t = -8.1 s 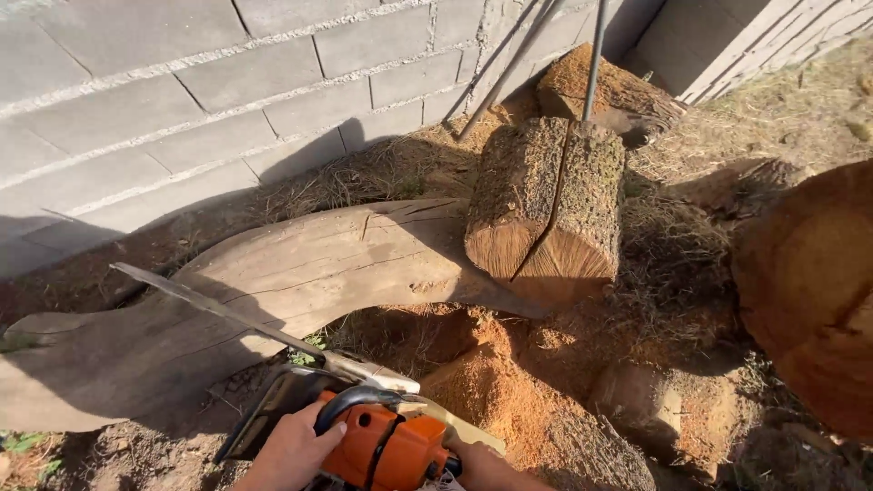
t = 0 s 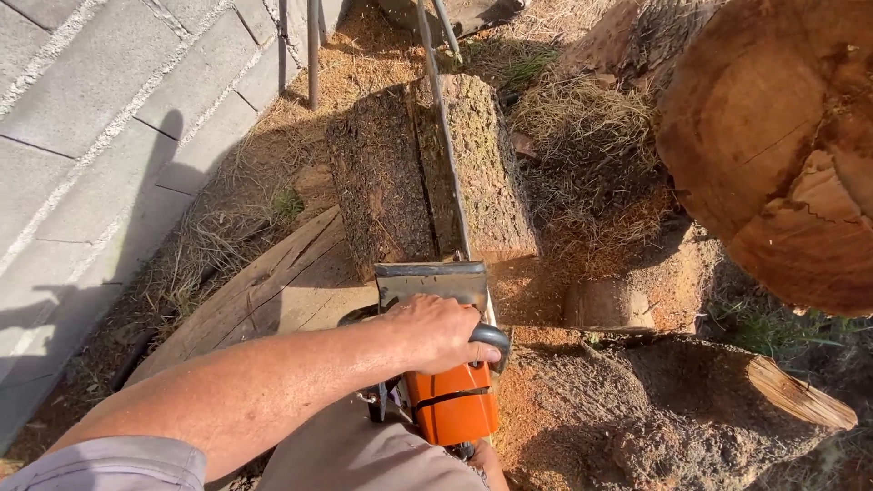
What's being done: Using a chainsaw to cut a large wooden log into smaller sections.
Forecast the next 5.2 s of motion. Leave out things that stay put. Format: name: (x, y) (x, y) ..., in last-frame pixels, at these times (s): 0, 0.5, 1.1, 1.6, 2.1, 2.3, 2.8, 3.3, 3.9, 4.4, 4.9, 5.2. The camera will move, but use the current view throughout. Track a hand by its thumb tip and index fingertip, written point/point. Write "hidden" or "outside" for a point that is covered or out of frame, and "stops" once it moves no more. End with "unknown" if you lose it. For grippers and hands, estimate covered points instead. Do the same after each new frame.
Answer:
orange and white chainsaw: (447, 366) (450, 358) (453, 362) (452, 355) (454, 355) (454, 356) (452, 353) (453, 350) (450, 345) (462, 341) stops
left hand: (496, 361)/(472, 350) (498, 358)/(478, 337) (505, 357)/(478, 335) (506, 354)/(484, 327) (508, 353)/(483, 329) (509, 352)/(487, 322) (510, 351)/(488, 313) (514, 351)/(484, 326) (511, 348)/(472, 323) (508, 344)/(462, 322) (496, 340)/(453, 311) (497, 340)/(453, 312)
right hand: (454, 470)/(452, 458) (437, 455)/(439, 452) (437, 457)/(438, 455) (436, 456)/(435, 447) (436, 453)/(438, 441) (435, 453)/(438, 443) (434, 452)/(439, 444) (432, 452)/(435, 436) (435, 454)/(446, 435) (446, 458)/(451, 448) (444, 458)/(462, 432) (443, 459)/(463, 430)

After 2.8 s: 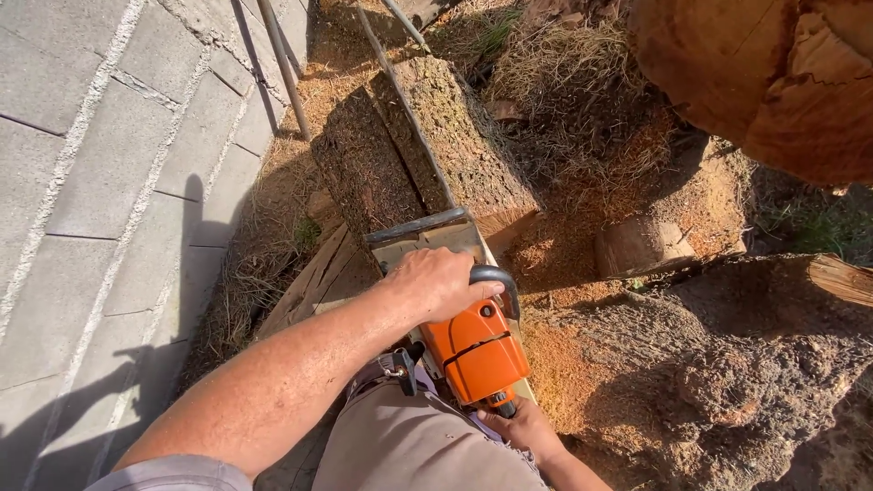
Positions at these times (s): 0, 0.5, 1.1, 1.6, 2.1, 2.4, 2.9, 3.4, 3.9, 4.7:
orange and white chainsaw: (464, 315) (464, 312) (460, 308) (469, 301) (466, 299) (465, 299) (464, 299) (463, 302) (459, 299) (457, 297)
left hand: (502, 292)/(480, 265) (505, 291)/(478, 278) (505, 290)/(468, 279) (504, 288)/(460, 281) (494, 288)/(449, 274) (494, 289)/(450, 274) (489, 287)/(450, 268) (493, 285)/(453, 269) (494, 282)/(465, 261) (495, 280)/(466, 261)
right hand: (475, 414)/(482, 407) (474, 414)/(476, 401) (476, 415)/(486, 397) (485, 415)/(491, 407) (483, 416)/(500, 391) (482, 417)/(500, 389) (483, 415)/(490, 410) (483, 415)/(491, 409) (480, 415)/(495, 400) (477, 414)/(496, 407)

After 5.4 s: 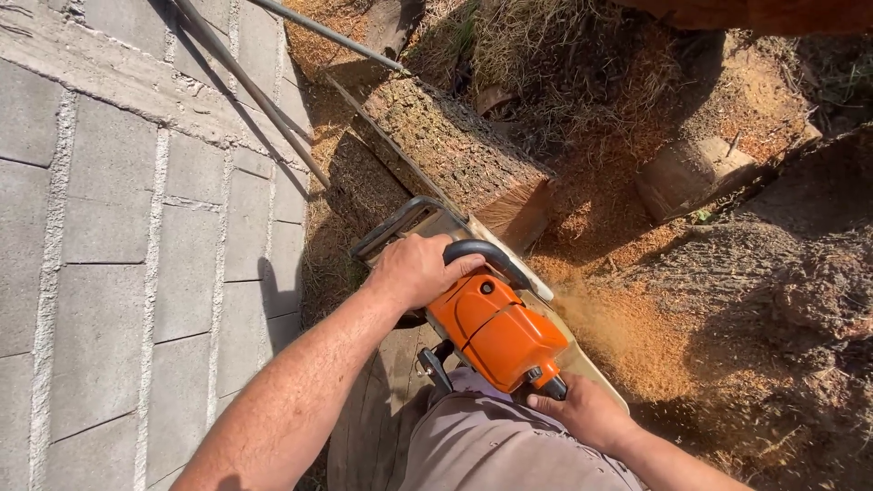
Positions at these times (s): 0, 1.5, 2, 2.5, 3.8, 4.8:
orange and white chainsaw: (468, 289) (470, 281) (469, 282) (464, 280) (482, 283) (509, 287)
left hand: (485, 261)/(469, 247) (478, 254)/(456, 252) (477, 252)/(459, 247) (473, 250)/(455, 244) (484, 264)/(458, 268) (511, 273)/(486, 273)
right hand: (526, 400)/(552, 377) (544, 379)/(545, 369) (543, 378)/(544, 369) (539, 378)/(541, 372) (552, 381)/(557, 384) (572, 375)/(581, 394)

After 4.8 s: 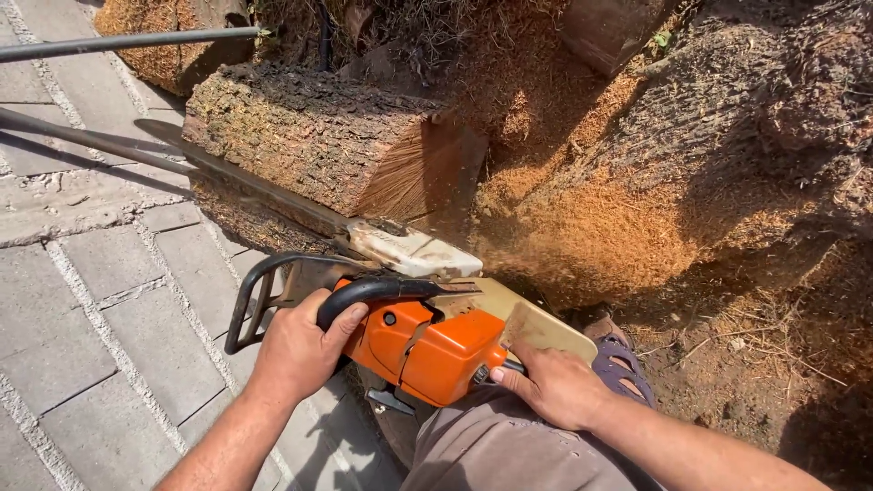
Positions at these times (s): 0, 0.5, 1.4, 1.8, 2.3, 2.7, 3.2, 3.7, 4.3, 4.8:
orange and white chainsaw: (382, 307) (390, 305) (386, 317) (376, 326) (364, 343) (354, 342) (355, 343) (354, 340) (352, 338) (345, 339)
left hand: (360, 307)/(349, 304) (374, 306)/(361, 302) (369, 309)/(358, 306) (350, 320)/(348, 308) (332, 334)/(341, 314) (321, 335)/(331, 312) (330, 321)/(315, 306) (342, 320)/(309, 305) (331, 324)/(305, 306) (324, 326)/(303, 309)
right hand: (492, 370)/(521, 372) (498, 362)/(523, 362) (492, 360)/(500, 335) (482, 368)/(495, 342) (472, 382)/(489, 387) (471, 379)/(486, 393) (468, 381)/(497, 402) (465, 382)/(490, 402) stops

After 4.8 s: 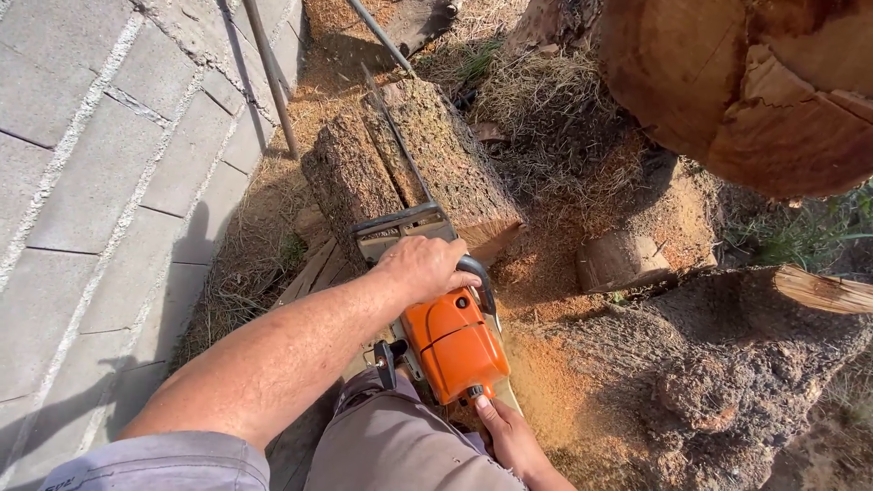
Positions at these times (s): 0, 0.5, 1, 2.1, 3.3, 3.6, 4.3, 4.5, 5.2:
orange and white chainsaw: (439, 306) (437, 302) (437, 302) (447, 296) (482, 314) (485, 323) (471, 330) (464, 328) (455, 324)
left hand: (480, 286)/(453, 265) (478, 284)/(454, 262) (479, 282)/(454, 260) (484, 281)/(460, 261) (500, 312)/(478, 294) (507, 318)/(483, 302) (502, 331)/(485, 313) (500, 327)/(481, 303) (496, 317)/(478, 295)
right hand: (477, 398)/(483, 425) (477, 397)/(472, 422) (476, 395)/(480, 427) (485, 394)/(478, 408) (510, 394)/(501, 398) (512, 392)/(502, 403) (497, 398)/(488, 392) (494, 401)/(490, 388) (490, 400)/(481, 415)

